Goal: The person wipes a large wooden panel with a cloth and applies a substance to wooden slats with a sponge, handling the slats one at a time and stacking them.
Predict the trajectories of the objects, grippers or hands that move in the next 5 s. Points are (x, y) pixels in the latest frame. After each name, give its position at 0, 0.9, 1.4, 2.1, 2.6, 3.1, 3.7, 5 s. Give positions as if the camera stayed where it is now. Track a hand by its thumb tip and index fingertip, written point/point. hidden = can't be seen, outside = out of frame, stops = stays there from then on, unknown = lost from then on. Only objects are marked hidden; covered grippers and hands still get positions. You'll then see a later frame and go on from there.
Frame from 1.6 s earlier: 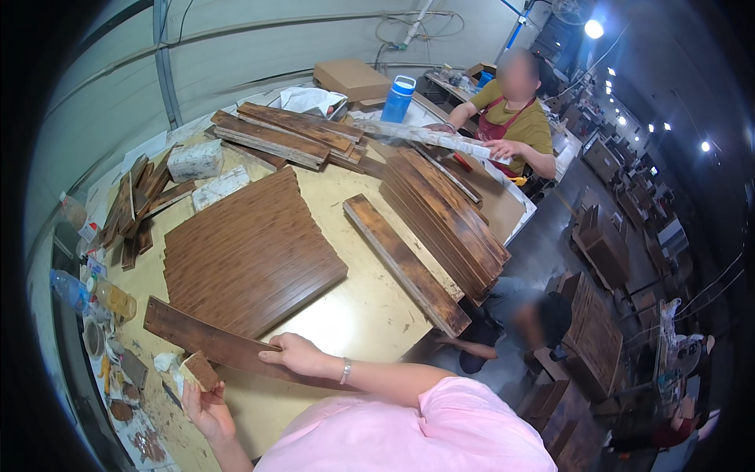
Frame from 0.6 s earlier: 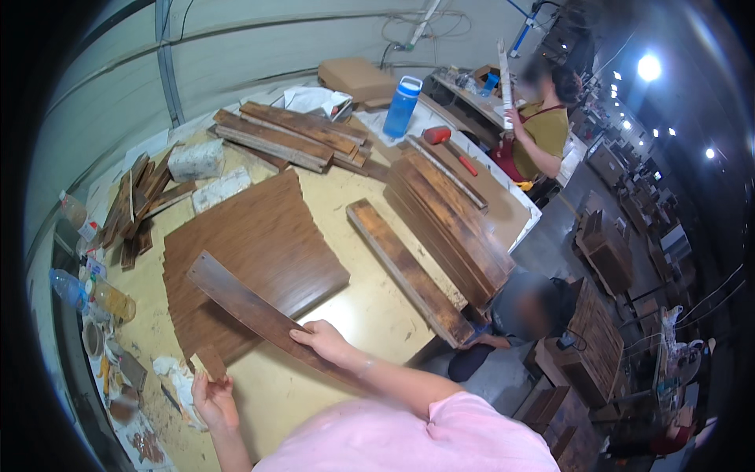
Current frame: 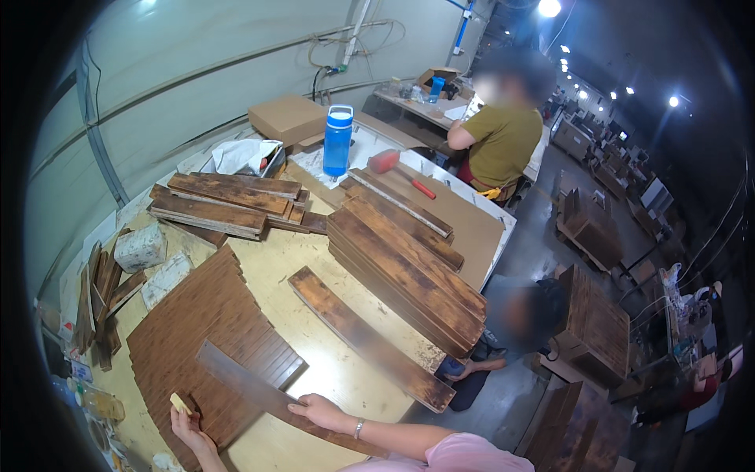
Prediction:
yellow sanding sponge: (183, 406) (194, 402) (193, 398) (190, 391) (192, 393) stops
left hand: (179, 409)/(178, 399) (193, 406)/(189, 395) (190, 402)/(187, 390) (186, 393)/(185, 383) (188, 395)/(186, 385) (192, 398)/(188, 386) (194, 397)/(189, 386) (198, 399)/(193, 387)
right hand: (289, 405)/(300, 413) (294, 395)/(313, 403) stops

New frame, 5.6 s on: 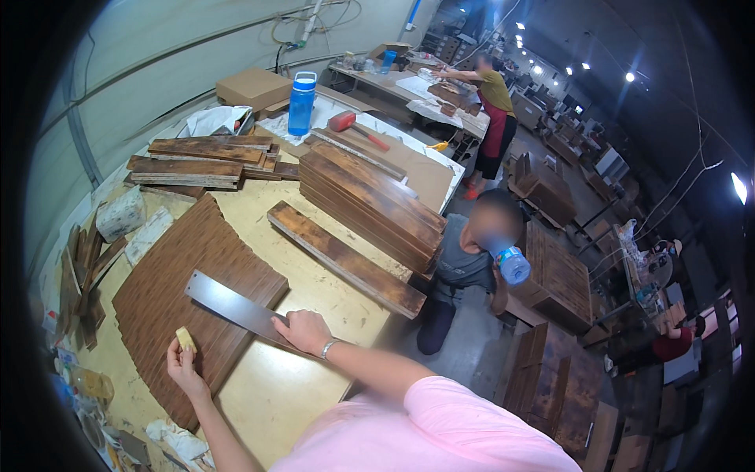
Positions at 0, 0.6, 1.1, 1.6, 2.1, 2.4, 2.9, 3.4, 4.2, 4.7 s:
dark brown wooden slat: (264, 323) (265, 322) (272, 318) (269, 339) (278, 347) (277, 346) (260, 302) (274, 258) (288, 241) (283, 251)
yellow sanding sponge: (186, 341) (185, 338) (185, 340) (237, 356) (193, 338) (192, 328) (222, 302) (269, 329) (277, 377) (276, 362)
left hand: (186, 346)/(180, 335) (187, 345)/(179, 334) (193, 348)/(178, 334) (245, 370)/(224, 351) (201, 349)/(181, 335) (200, 339)/(181, 326) (229, 316)/(209, 295) (273, 345)/(258, 319) (276, 389)/(269, 366) (274, 375)/(268, 353)
right hand: (274, 320)/(295, 330) (275, 318)/(294, 328) (286, 317)/(306, 330) (287, 337)/(309, 352) (298, 349)/(322, 359) (297, 346)/(320, 359) (273, 296)/(288, 317) (280, 237)/(272, 250) (293, 211)/(285, 218) (288, 221)/(281, 227)

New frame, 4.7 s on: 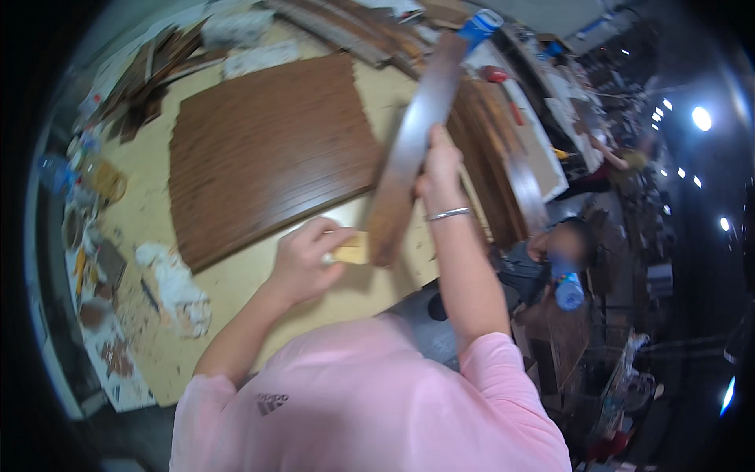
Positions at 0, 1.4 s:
dark brown wooden slat: (412, 147) (382, 186)
yellow sanding sponge: (350, 248) (396, 220)
left hand: (338, 261)/(349, 235) (382, 233)/(393, 199)
right hand: (438, 124)/(422, 125) (372, 168)/(355, 181)

